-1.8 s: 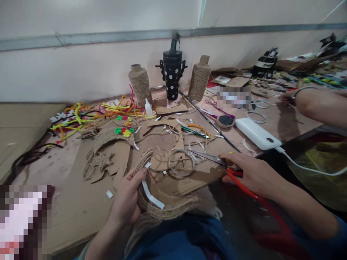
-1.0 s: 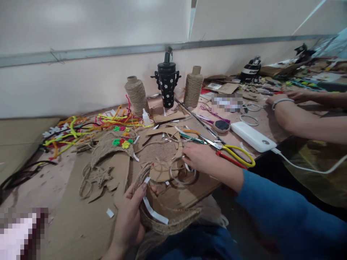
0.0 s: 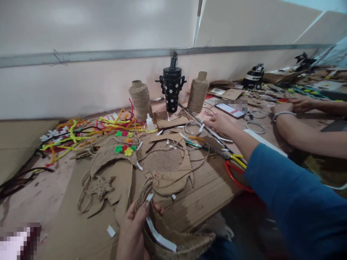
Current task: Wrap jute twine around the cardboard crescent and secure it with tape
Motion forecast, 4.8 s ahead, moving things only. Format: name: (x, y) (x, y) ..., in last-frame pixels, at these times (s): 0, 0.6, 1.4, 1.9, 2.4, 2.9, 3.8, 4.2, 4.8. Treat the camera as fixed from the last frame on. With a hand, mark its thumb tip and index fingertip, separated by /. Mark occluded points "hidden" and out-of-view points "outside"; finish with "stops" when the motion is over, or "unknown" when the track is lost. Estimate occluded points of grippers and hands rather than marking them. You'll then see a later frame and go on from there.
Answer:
twine-wrapped cardboard crescent with white tape strip: (158, 240) (160, 243) (162, 254) (164, 245) (167, 225) (166, 220) (161, 197) (159, 198) (154, 196)
left hand: (152, 198)/(154, 204) (155, 201)/(156, 196) (160, 206)/(162, 199) (163, 203)/(163, 200) (168, 207)/(169, 205) (168, 208)/(169, 210) (165, 202)/(164, 198) (164, 202)/(163, 200) (160, 203)/(159, 198)
right hand: (204, 123)/(209, 126) (159, 205)/(160, 204) (160, 200)/(162, 201) (161, 201)/(161, 201) (171, 189)/(171, 190) (169, 197)/(170, 195) (170, 236)/(178, 232) (177, 221)/(177, 227) (175, 215)/(175, 222)

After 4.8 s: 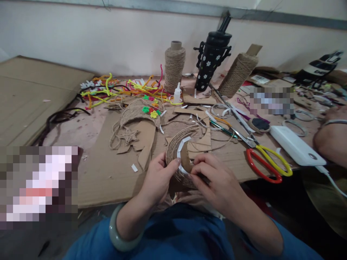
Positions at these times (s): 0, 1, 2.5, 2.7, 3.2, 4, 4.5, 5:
twine-wrapped cardboard crescent with white tape strip: (177, 153) (177, 153) (182, 148) (183, 148) (184, 152) (187, 162) stops
left hand: (182, 158)/(181, 156) (181, 158)/(182, 153) (188, 162)/(186, 156) (189, 160)/(188, 156) (190, 160)/(188, 160) (192, 165)/(191, 165) stops
right hand: (194, 172)/(192, 178) (189, 170)/(188, 165) (193, 168)/(194, 168) (193, 169)/(195, 168) (195, 171)/(196, 172) (194, 148)/(194, 153) (199, 145)/(201, 157) (203, 145)/(201, 155)

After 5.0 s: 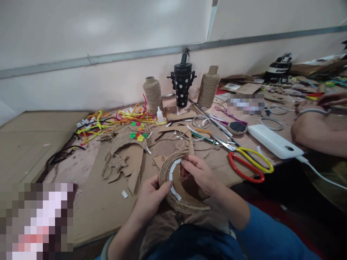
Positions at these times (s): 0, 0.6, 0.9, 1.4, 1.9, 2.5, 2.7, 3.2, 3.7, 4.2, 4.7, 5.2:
twine-wrapped cardboard crescent with white tape strip: (170, 179) (169, 175) (172, 177) (171, 180) (170, 171) (166, 171) (165, 171) (166, 173) (169, 172) (165, 161) (168, 162) (163, 162)
left hand: (174, 181)/(175, 181) (171, 180)/(173, 180) (172, 187)/(173, 184) (175, 193)/(175, 186) (177, 192)/(179, 189) (174, 182)/(174, 179) (175, 181)/(173, 178) (174, 179)/(172, 177) (176, 177)/(174, 176) (176, 178)/(176, 181) (176, 181)/(177, 179) (174, 180)/(174, 178)
right hand: (179, 161)/(182, 170) (181, 191)/(179, 193) (181, 190)/(182, 193) (181, 193)/(183, 196) (179, 187)/(182, 190) (197, 183)/(193, 183) (203, 187)/(199, 188) (204, 186)/(203, 191) (199, 203)/(192, 190) (189, 190)/(183, 178) (189, 186)/(182, 175) (189, 186)/(183, 177)

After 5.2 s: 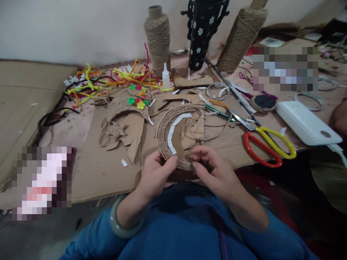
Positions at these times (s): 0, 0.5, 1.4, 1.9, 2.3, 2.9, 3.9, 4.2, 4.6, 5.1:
twine-wrapped cardboard crescent with white tape strip: (168, 135) (169, 136) (165, 133) (163, 133) (163, 133) (163, 131) (166, 130) (169, 135) (177, 136) (178, 140)
left hand: (180, 156)/(179, 153) (180, 156)/(179, 154) (178, 152)/(176, 152) (178, 151)/(175, 150) (179, 150)/(173, 149) (179, 150)/(174, 151) (177, 150)/(176, 149) (176, 152)/(176, 148) (182, 156)/(182, 151) (183, 155)/(184, 149)
right hand: (195, 164)/(190, 154) (189, 163)/(186, 150) (199, 161)/(195, 151) (204, 161)/(196, 157) (201, 167)/(190, 162) (197, 159)/(190, 153) (197, 158)/(187, 150) (198, 162)/(188, 153) (185, 159)/(175, 149) (191, 155)/(183, 144)

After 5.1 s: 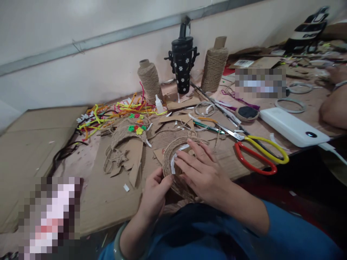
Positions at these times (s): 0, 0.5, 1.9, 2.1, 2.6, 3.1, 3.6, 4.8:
twine-wrapped cardboard crescent with white tape strip: (170, 160) (172, 164) (175, 160) (174, 158) (165, 151) (161, 152) (159, 147) (153, 146)
left hand: (176, 174)/(178, 168) (178, 174)/(179, 169) (179, 175)/(181, 179) (179, 175)/(181, 177) (172, 170)/(173, 170) (169, 172)/(170, 168) (174, 174)/(174, 174) (178, 176)/(177, 171)
right hand: (183, 173)/(175, 163) (194, 161)/(184, 152) (201, 156)/(193, 147) (188, 172)/(178, 168) (187, 184)/(184, 184) (179, 188)/(185, 199) (181, 183)/(184, 194) (181, 177)/(182, 190)

